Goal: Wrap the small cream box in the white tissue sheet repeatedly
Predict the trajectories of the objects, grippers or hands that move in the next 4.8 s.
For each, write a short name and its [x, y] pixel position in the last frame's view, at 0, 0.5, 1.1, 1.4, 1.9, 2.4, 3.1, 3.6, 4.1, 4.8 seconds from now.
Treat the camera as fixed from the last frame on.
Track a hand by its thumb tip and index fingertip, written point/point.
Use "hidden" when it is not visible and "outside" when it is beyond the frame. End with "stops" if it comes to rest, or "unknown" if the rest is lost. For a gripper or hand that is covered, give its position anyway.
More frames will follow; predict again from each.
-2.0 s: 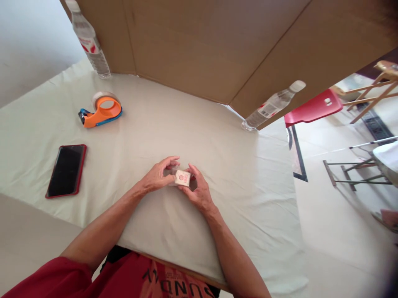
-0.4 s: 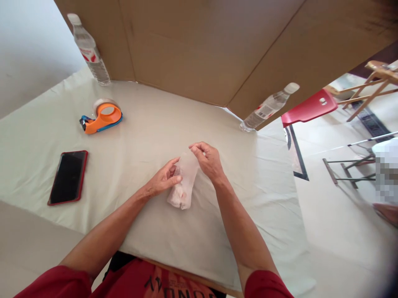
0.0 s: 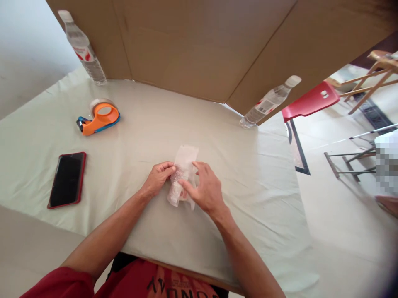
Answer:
small cream box: [182, 193] [184, 185] [184, 180] [184, 180] [183, 180] [243, 187] [247, 188] [208, 182] [181, 178] [182, 180]
white tissue sheet: [183, 175] [190, 171] [184, 166] [185, 166] [181, 176] [181, 176] [181, 176] [181, 176] [181, 176] [181, 173]
left hand: [179, 167]/[179, 170] [182, 177]/[173, 167] [159, 159]/[159, 150] [172, 167]/[174, 156] [179, 193]/[184, 165] [182, 196]/[187, 167] [177, 196]/[182, 168] [166, 183]/[177, 163] [166, 184]/[178, 164] [170, 183]/[179, 170]
right hand: [182, 176]/[191, 164] [198, 168]/[191, 171] [211, 167]/[212, 158] [197, 182]/[193, 172] [183, 190]/[183, 172] [241, 191]/[254, 177] [211, 185]/[213, 171] [208, 188]/[210, 170] [185, 186]/[179, 169] [188, 201]/[182, 200]

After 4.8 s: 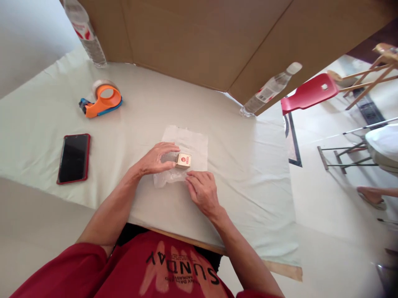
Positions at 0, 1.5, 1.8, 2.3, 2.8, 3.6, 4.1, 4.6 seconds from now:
small cream box: [183, 161] [183, 162] [180, 164] [177, 162] [179, 162] [183, 164] [185, 165] [187, 168]
white tissue sheet: [182, 156] [187, 150] [186, 149] [178, 156] [179, 155] [192, 150] [192, 156] [190, 155]
left hand: [173, 163]/[180, 152] [179, 158]/[176, 162] [177, 158]/[174, 158] [168, 158]/[158, 151] [169, 157]/[164, 155] [178, 159]/[180, 157] [180, 163]/[183, 163] [181, 165]/[183, 166]
right hand: [188, 180]/[183, 180] [189, 165]/[187, 162] [183, 168]/[181, 162] [182, 167]/[179, 160] [180, 167]/[180, 161] [181, 167]/[180, 163] [206, 173]/[209, 165] [197, 164]/[208, 151]

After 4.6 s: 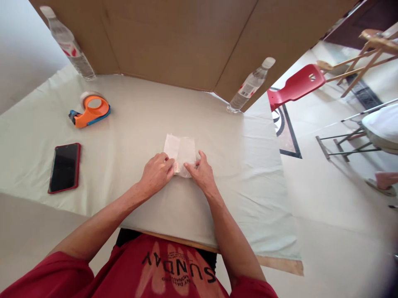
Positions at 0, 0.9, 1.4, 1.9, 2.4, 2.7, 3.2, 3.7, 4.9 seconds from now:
white tissue sheet: [180, 155] [174, 152] [172, 150] [174, 155] [174, 155] [174, 165] [173, 170] [173, 162] [173, 159]
left hand: [170, 165]/[172, 166] [170, 168]/[174, 158] [171, 165]/[174, 159] [172, 165]/[177, 159] [170, 164]/[169, 154] [173, 165]/[173, 156] [166, 171]/[172, 164] [169, 168]/[174, 152] [167, 165]/[169, 157]
right hand: [186, 163]/[197, 150] [176, 170]/[180, 150] [179, 172]/[175, 150] [175, 149]/[180, 142] [175, 151]/[173, 150] [177, 163]/[172, 162] [178, 175]/[170, 166] [177, 160]/[176, 165] [172, 170]/[175, 158]

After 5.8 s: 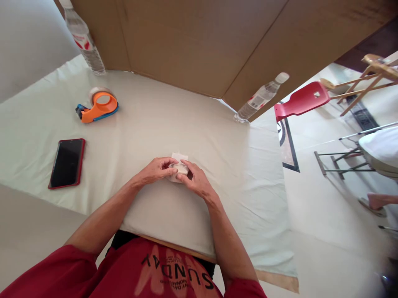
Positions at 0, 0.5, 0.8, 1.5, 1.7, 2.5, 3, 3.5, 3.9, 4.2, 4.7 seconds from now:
left hand: [177, 169]/[179, 166] [174, 160]/[177, 160] [178, 170]/[178, 160] [176, 170]/[178, 161] [176, 170]/[177, 161] [179, 169]/[178, 152] [179, 167]/[180, 154] [178, 170]/[177, 151] [178, 170]/[174, 148] [178, 170]/[174, 148] [178, 172]/[177, 150]
right hand: [178, 175]/[179, 160] [178, 165]/[181, 159] [180, 162]/[180, 163] [181, 155]/[180, 155] [180, 155]/[178, 152] [181, 171]/[179, 157] [181, 170]/[178, 157] [179, 176]/[185, 151] [181, 170]/[183, 152] [183, 169]/[186, 152] [182, 154]/[180, 159]

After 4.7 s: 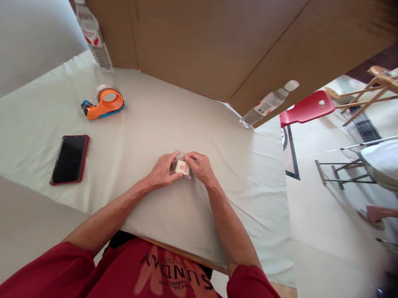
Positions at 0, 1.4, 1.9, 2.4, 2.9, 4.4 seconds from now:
white tissue sheet: [182, 166] [189, 162] [185, 165] [187, 158] [185, 169] [184, 170]
left hand: [181, 174]/[181, 152] [178, 164]/[174, 158] [164, 153]/[164, 152] [176, 168]/[176, 150] [178, 172]/[179, 163] [177, 184]/[182, 161]
right hand: [186, 157]/[183, 162] [198, 156]/[193, 160] [208, 154]/[204, 156] [195, 163]/[192, 160] [196, 184]/[192, 178] [180, 191]/[188, 171]

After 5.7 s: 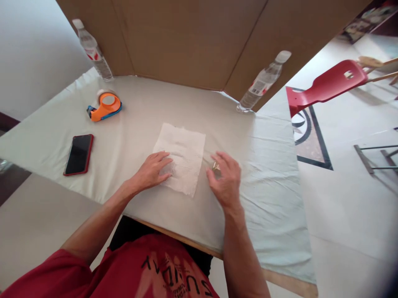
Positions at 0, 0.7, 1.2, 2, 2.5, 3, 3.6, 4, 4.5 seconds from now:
small cream box: [217, 169] [174, 159] [175, 160] stops
white tissue sheet: [178, 159] [178, 159] [178, 159] [178, 159] [178, 159] [179, 157] [179, 149] stops
left hand: [169, 173]/[173, 162] [168, 172]/[173, 153] [167, 173]/[173, 152] [167, 174]/[173, 153] [167, 169]/[171, 151] [159, 183]/[167, 178] [172, 161]/[173, 162] [175, 158]/[173, 160] [176, 159]/[174, 161]
right hand: [208, 168]/[208, 156] [176, 165]/[171, 153] [179, 168]/[179, 153] [180, 168]/[180, 155] [180, 169]/[180, 153] [179, 169]/[180, 153] [183, 171]/[186, 152] [183, 159]/[185, 162] [184, 157]/[186, 160]

